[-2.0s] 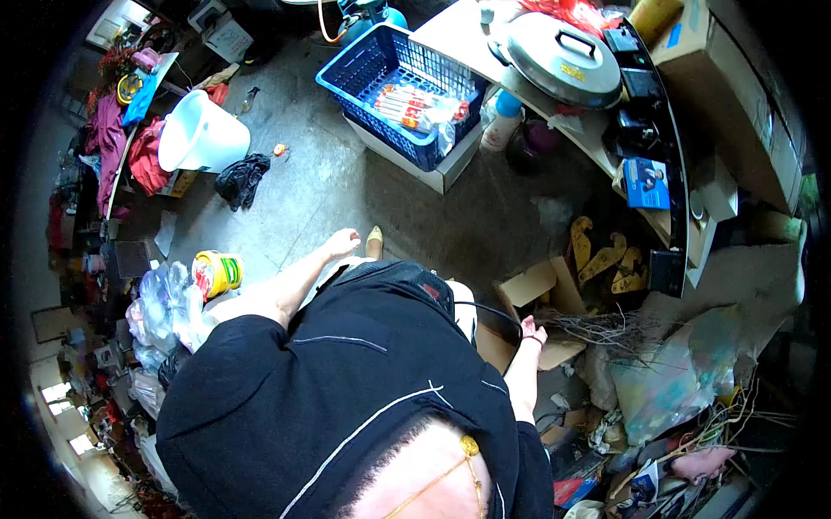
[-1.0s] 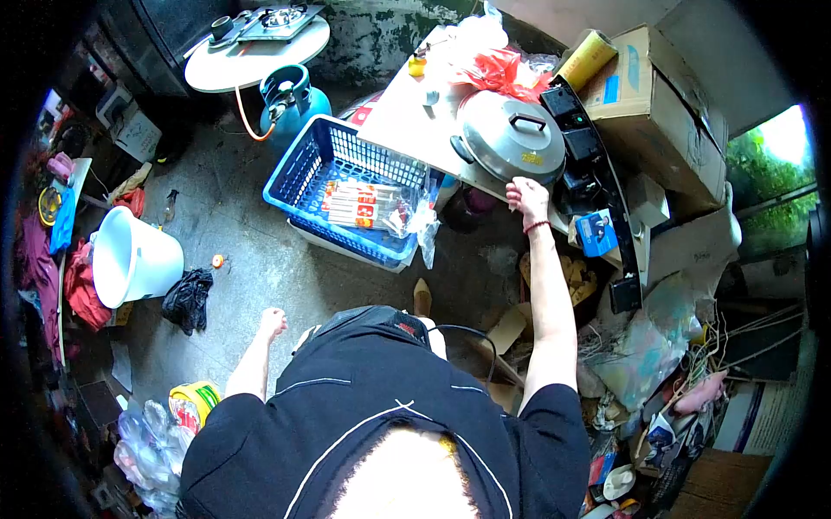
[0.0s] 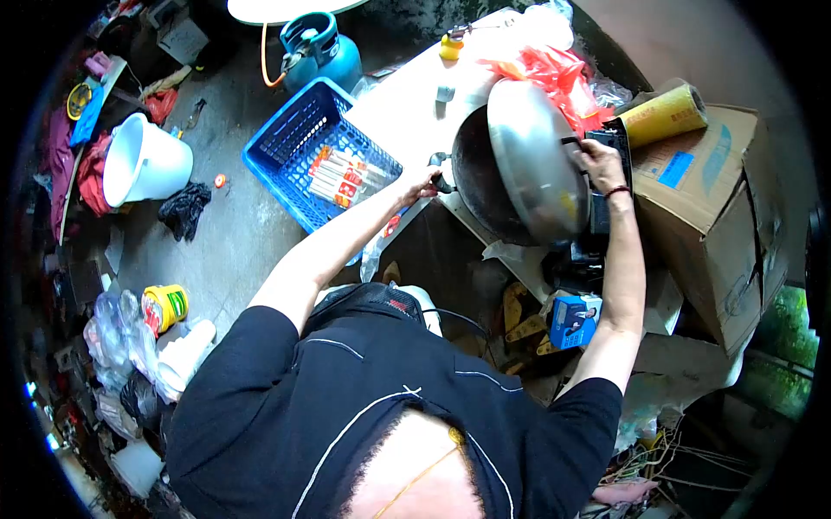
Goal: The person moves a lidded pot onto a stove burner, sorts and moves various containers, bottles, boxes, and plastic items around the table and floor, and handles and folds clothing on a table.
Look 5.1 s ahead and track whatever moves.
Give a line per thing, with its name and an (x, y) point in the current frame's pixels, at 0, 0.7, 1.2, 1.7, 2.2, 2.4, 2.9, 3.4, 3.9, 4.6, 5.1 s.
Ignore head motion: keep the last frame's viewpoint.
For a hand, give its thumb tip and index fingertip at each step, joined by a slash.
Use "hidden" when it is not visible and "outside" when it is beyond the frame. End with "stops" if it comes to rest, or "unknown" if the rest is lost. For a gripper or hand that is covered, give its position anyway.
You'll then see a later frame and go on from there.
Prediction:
silver pot lid with black handle: (536, 161) (604, 182) (523, 207) (469, 200) (469, 197) (459, 212) (330, 220) (217, 164) (190, 62) outside outside
dark two-handled pot: (491, 179) (521, 180) (453, 198) (464, 210) (468, 207) (460, 219) (356, 227) (241, 170) (207, 70) outside outside
left hand: (442, 170)/(444, 174) (462, 179)/(465, 174) (404, 218)/(399, 214) (387, 198)/(382, 206) (377, 200)/(379, 201) (359, 212)/(365, 211) (216, 217)/(224, 209) (140, 183)/(139, 185) (136, 84)/(137, 82) outside outside
right hand: (578, 154)/(579, 145) (625, 187)/(623, 185) (575, 203)/(578, 195) (486, 194)/(495, 192) (567, 173)/(557, 184) (570, 184)/(558, 201) (474, 201)/(457, 221) (309, 112)/(316, 129) (259, 17)/(260, 24) outside outside

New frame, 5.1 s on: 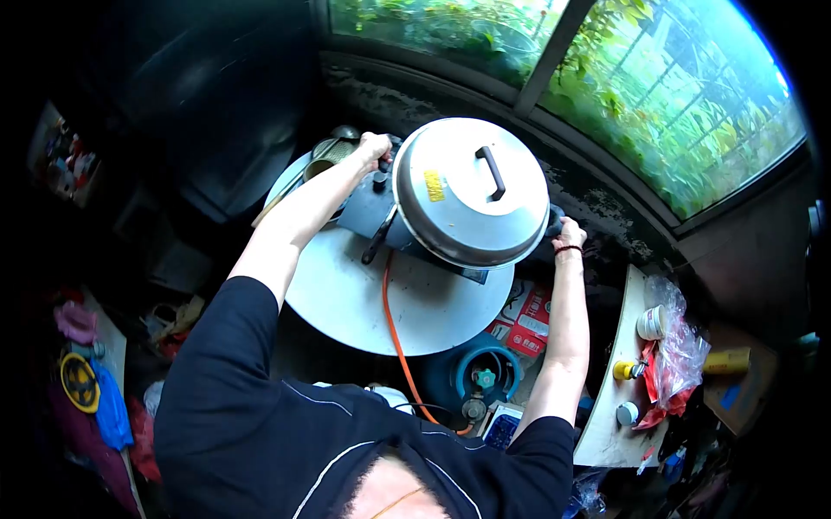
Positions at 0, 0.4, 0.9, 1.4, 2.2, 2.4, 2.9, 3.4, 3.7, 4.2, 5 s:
left hand: (389, 149)/(389, 149) (397, 142)/(398, 142) (372, 202)/(370, 187) (454, 403)/(461, 399) outside outside (586, 515)/(598, 509) (578, 515)/(577, 511) (581, 490)/(577, 487) (686, 482)/(695, 475) (748, 405)/(759, 397)
right hand: (563, 215)/(562, 217) (545, 217)/(545, 217) (529, 389)/(526, 379) outside outside outside outside outside outside (682, 488)/(685, 485) (694, 453)/(694, 454)

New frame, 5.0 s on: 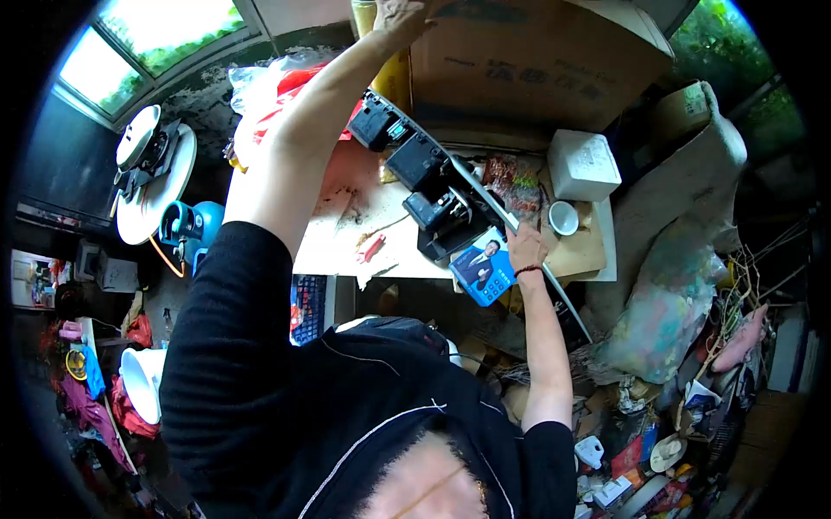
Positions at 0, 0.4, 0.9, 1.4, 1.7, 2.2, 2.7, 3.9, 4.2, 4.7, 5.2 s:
long black plastic panel: (470, 195) (474, 197) (462, 244) (545, 336) (571, 389) (678, 372) (650, 273) stops
blue and white product box: (484, 267) (484, 267) (484, 267) (484, 267) (484, 267) (484, 267) (484, 267) (532, 293) (530, 292) (529, 294) (520, 231)
black car air vent with silver trim: (436, 211) (436, 211) (442, 212) (449, 213) (448, 216) (452, 214) (437, 207) (424, 207) (488, 198) (494, 223) (478, 224)
left hand: (441, 22)/outside (416, 45)/(409, 11) (369, 191)/(380, 184) (437, 212)/(447, 212) (465, 225)/(467, 224) (453, 218)/(456, 219) (408, 232)/(395, 223) (424, 221)/(415, 192) (483, 228)/(466, 175) (480, 260)/(480, 196) (452, 234)/(477, 224)
right hand: (509, 228)/(521, 233) (511, 225)/(522, 230) (518, 296)/(530, 311) (550, 416)/(546, 426) (547, 450)/(536, 465) (699, 374)/(699, 375) (591, 260)/(590, 261) (535, 311)/(524, 315) (532, 314)/(520, 317) (525, 317)/(522, 319) (515, 253)/(510, 263)

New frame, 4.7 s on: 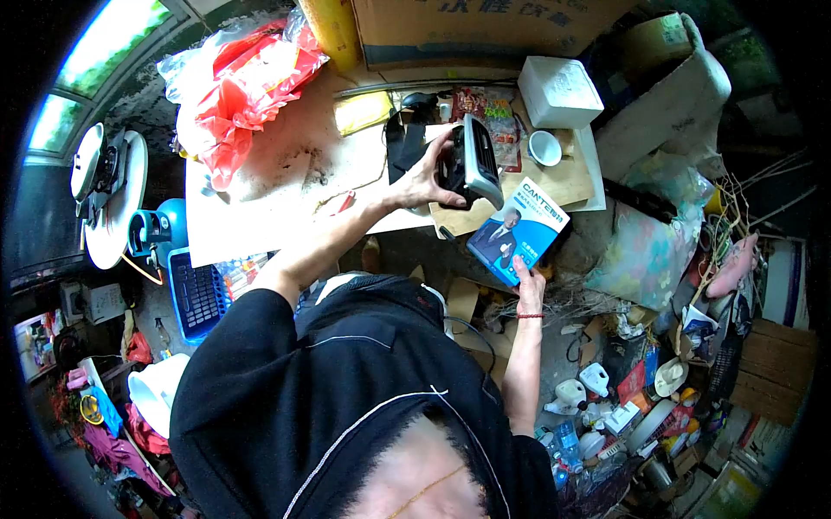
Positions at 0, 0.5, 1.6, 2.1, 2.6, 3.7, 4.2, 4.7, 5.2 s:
blue and white product box: (518, 232) (499, 165) (528, 139) (550, 83) stops
black car air vent with silver trim: (471, 162) (454, 166) (561, 113) (584, 62) stops
black strap headgear: (406, 149) (406, 149) (440, 165) (431, 152) (433, 156) (500, 107) (483, 125) stops
small red tool: (344, 204) (344, 204) (344, 204) (344, 204) hidden hidden (344, 204) (399, 161) (468, 149)
white paper scrap: (348, 233) (348, 233) (348, 233) (348, 233) (348, 233) (348, 233) (347, 231) (395, 182) (509, 183)
left hand: (461, 205)/(452, 133) (426, 181)/(452, 165) (430, 165)/(415, 144) (425, 190)/(410, 172) (431, 167)/(407, 133) (521, 111)/(504, 80) (358, 225)/(356, 198) (398, 171)/(387, 154) (362, 127)/(353, 104)
right hand: (518, 259)/(515, 260) (497, 190)/(493, 201) (557, 148)/(551, 159) (573, 79)/(570, 93) (516, 185)/(512, 188) (510, 238)/(505, 237) (454, 205)/(457, 200) (456, 213)/(457, 210) (484, 245)/(485, 244)

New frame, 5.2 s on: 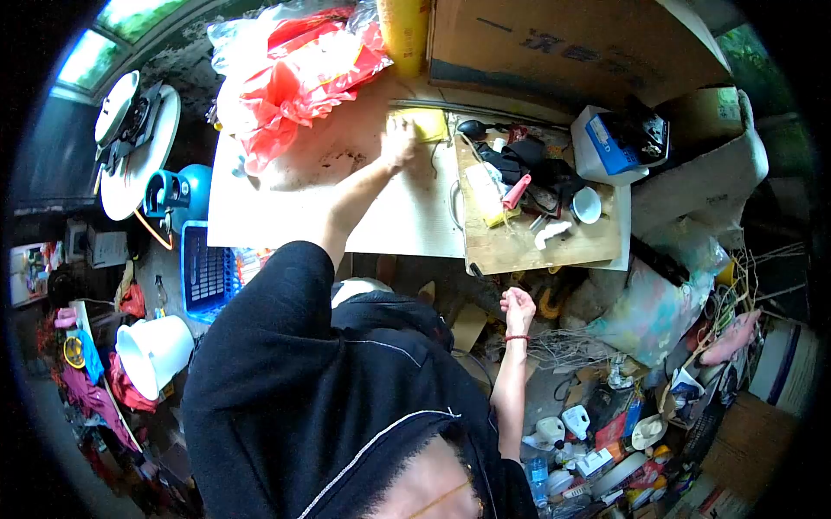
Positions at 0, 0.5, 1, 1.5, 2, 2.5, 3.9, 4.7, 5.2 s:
flat yellow packet: (421, 125) (432, 123) (490, 186) stops
bunch of red and clear plastic bags: (295, 78) (295, 78) (295, 78) (289, 68) (283, 83) (294, 69) (322, 132) (318, 120) (275, 149)
red printed plastic bag: (331, 54) (331, 54) (331, 54) (331, 54) (331, 54) (331, 54) (355, 129) (318, 102) (217, 152)
left hand: (414, 144)/(410, 118) (414, 140)/(414, 132) (464, 174)/(453, 138) (285, 100)/(262, 88) (306, 125)/(309, 112) (329, 98)/(331, 76) (290, 181)/(291, 151) (288, 145)/(281, 125) (284, 164)/(257, 147)
right hand: (511, 290)/(511, 288) (544, 261)/(564, 261) (529, 240)/(544, 234) (529, 264)/(535, 259) (515, 253)/(518, 250) (507, 254)/(509, 251) (416, 170)/(418, 166) (365, 125)/(369, 112) (283, 174)/(281, 167)

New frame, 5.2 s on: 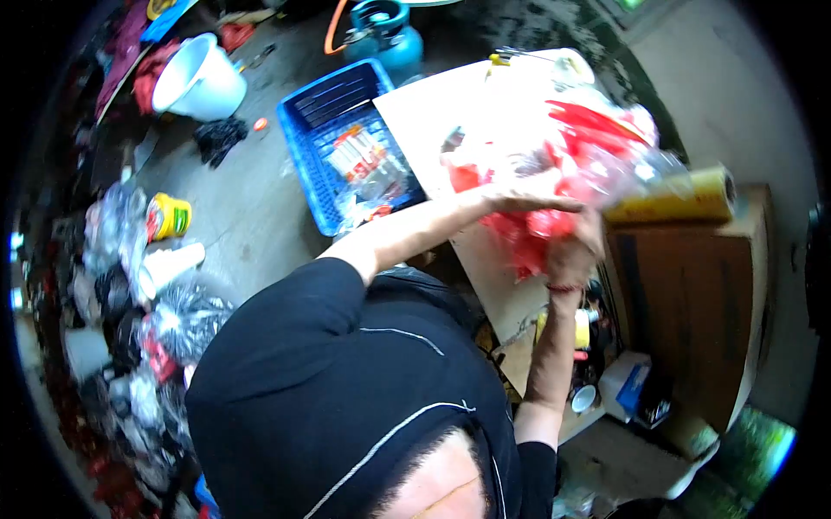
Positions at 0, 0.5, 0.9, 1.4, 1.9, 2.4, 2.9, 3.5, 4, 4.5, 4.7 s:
bunch of red and clear plastic bags: (552, 169) (554, 202) (562, 168) (521, 97) (428, 92) (333, 66) (301, 99) (337, 109) (332, 113) (351, 118) (353, 113)
red printed plastic bag: (578, 149) (582, 330) (582, 330) (533, 231) (528, 224) (570, 208) (520, 149) (351, 116) (330, 132) (347, 143) (351, 135)
clear bottle with grey cap: (454, 140) (454, 140) (454, 140) (454, 140) (454, 140) (454, 140) (454, 140) (454, 140) (454, 140) (478, 146) (481, 147)
left hand: (565, 202)/(557, 157) (509, 207)/(503, 166) (540, 138)/(531, 96) (455, 29)/(460, 10) (320, 47)/(337, 31) (227, 50)/(247, 31) (237, 105)/(249, 91) (336, 143)/(343, 140) (342, 151)/(323, 129) (368, 178)/(363, 163) (368, 147)/(362, 150)
right hand: (571, 217)/(573, 211) (498, 225)/(498, 219) (598, 282)/(614, 274) (540, 249)/(577, 262) (559, 238)/(570, 224) (613, 240)/(618, 230) (585, 192)/(598, 176) (370, 142)/(371, 131) (364, 165)/(378, 141) (471, 169)/(484, 134) (479, 168)/(487, 135)

